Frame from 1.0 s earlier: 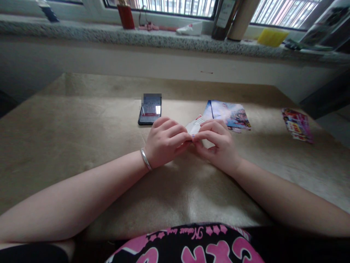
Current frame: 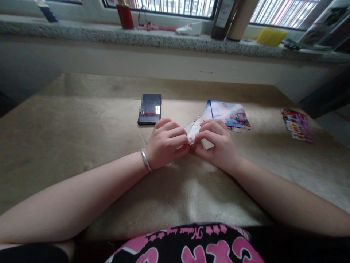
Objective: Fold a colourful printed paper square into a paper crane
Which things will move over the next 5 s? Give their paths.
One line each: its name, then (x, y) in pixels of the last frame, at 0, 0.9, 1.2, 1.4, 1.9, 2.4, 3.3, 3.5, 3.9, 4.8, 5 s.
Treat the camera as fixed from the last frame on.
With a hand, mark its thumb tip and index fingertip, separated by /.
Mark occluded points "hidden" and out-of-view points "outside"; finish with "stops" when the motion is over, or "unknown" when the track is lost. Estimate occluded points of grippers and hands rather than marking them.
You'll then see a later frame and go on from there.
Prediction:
colourful printed origami paper: (193, 131) (194, 131) (195, 131) (195, 131) (194, 130) (193, 131) (190, 135) stops
left hand: (190, 142)/(185, 145) (189, 141)/(185, 143) (184, 138)/(183, 138) (179, 132)/(179, 133) (178, 134)/(182, 136) (183, 141)/(185, 137) (176, 139)/(184, 131) (176, 138)/(181, 137) (182, 148)/(182, 146) (183, 155)/(189, 148) (183, 154)/(189, 148)
right hand: (197, 142)/(196, 144) (202, 139)/(202, 141) (206, 137)/(206, 140) (206, 139)/(206, 141) (203, 138)/(201, 139) (204, 137)/(203, 138) (202, 147)/(201, 148) (201, 151)/(199, 151) (200, 152)/(198, 154) (198, 143)/(197, 135) (199, 140)/(203, 127)

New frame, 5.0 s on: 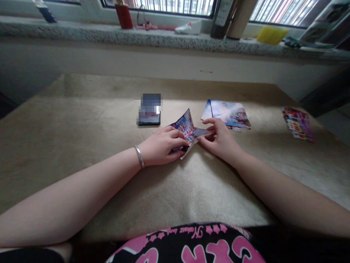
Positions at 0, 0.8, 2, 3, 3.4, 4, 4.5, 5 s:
colourful printed origami paper: (189, 134) (187, 132) (185, 136) (184, 140) (185, 141) (186, 142) (187, 139) (186, 136)
left hand: (183, 153)/(189, 147) (183, 152)/(189, 145) (183, 154)/(191, 122) (185, 168)/(192, 123) (187, 161)/(192, 125) (189, 161)/(192, 125) (185, 152)/(194, 121) (185, 140)/(192, 118)
right hand: (199, 138)/(203, 125) (198, 134)/(201, 127) (197, 139)/(196, 129) (195, 143)/(190, 134) (196, 141)/(195, 136) (196, 138)/(197, 139) (196, 136)/(200, 138) (196, 141)/(192, 135)

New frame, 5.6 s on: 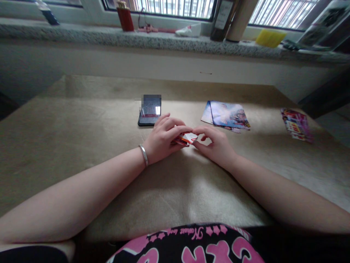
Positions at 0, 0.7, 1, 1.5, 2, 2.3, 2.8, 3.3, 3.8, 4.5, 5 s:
colourful printed origami paper: (187, 138) (187, 136) (187, 139) (190, 129) (192, 130) (193, 129) (193, 129) (195, 127) (194, 130) (192, 131) (192, 132)
left hand: (189, 144)/(191, 131) (185, 141)/(193, 121) (185, 139)/(191, 127) (187, 135)/(189, 131) (191, 141)/(191, 133) (187, 136)/(191, 134) (188, 137)/(191, 134) (186, 133)/(187, 133) (185, 133)/(186, 135) stops
right hand: (193, 142)/(190, 135) (195, 140)/(191, 134) (196, 140)/(192, 138) (202, 135)/(198, 133) (196, 138)/(197, 136) (197, 138)/(198, 137) (200, 137)/(199, 137) (201, 136)/(199, 135) (199, 136)/(198, 137) stops

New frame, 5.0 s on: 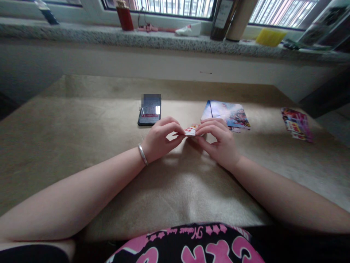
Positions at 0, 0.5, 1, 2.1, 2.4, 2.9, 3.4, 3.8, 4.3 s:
left hand: (185, 135)/(183, 136) (187, 137)/(184, 139) (188, 139)/(185, 141) (190, 141)/(186, 144) (190, 141)/(185, 144) (190, 141)/(185, 143) (189, 140)/(184, 143) (188, 140)/(183, 142) (188, 141)/(185, 139)
right hand: (197, 136)/(197, 138) (195, 140)/(195, 140) (194, 141)/(194, 143) (194, 142)/(192, 145) (196, 142)/(194, 144) (197, 140)/(196, 143) (199, 138)/(197, 141) stops

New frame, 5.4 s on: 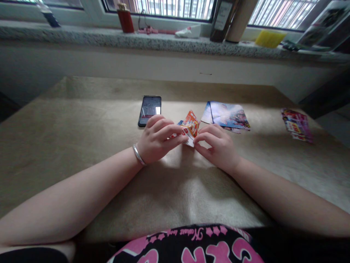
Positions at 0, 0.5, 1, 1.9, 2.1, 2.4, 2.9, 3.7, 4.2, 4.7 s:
colourful printed origami paper: (190, 128) (188, 128) (183, 137) (187, 133) (187, 133) (188, 134) (188, 134) (190, 134) (191, 135) (191, 138)
left hand: (182, 139)/(186, 141) (182, 138)/(192, 135) (183, 139)/(188, 133) (177, 130)/(180, 121) (178, 131)/(180, 122) (178, 134)/(183, 128) (182, 138)/(184, 128) (172, 145)/(185, 129) (175, 146)/(188, 134) (180, 155)/(188, 140)
right hand: (195, 142)/(195, 145) (195, 144)/(195, 145) (197, 146)/(195, 149) (197, 139)/(193, 135) (198, 139)/(194, 135) (192, 143)/(195, 122) (191, 140)/(195, 118) (199, 138)/(202, 117) (201, 135)/(205, 117) (202, 129)/(206, 113)

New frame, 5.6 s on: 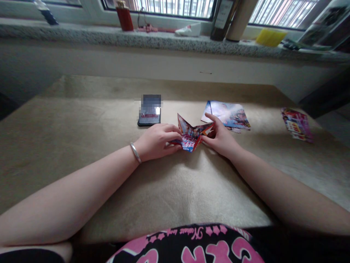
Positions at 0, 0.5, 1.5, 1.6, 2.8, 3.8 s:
left hand: (181, 147)/(182, 143) (182, 144)/(183, 137) (179, 141)/(176, 128) (179, 140)/(176, 127) (181, 137)/(182, 125) (182, 137)/(179, 127)
right hand: (199, 137)/(204, 115) (200, 138)/(202, 122) (198, 138)/(200, 131) (198, 137)/(200, 131) (199, 137)/(199, 130) (196, 139)/(196, 131)

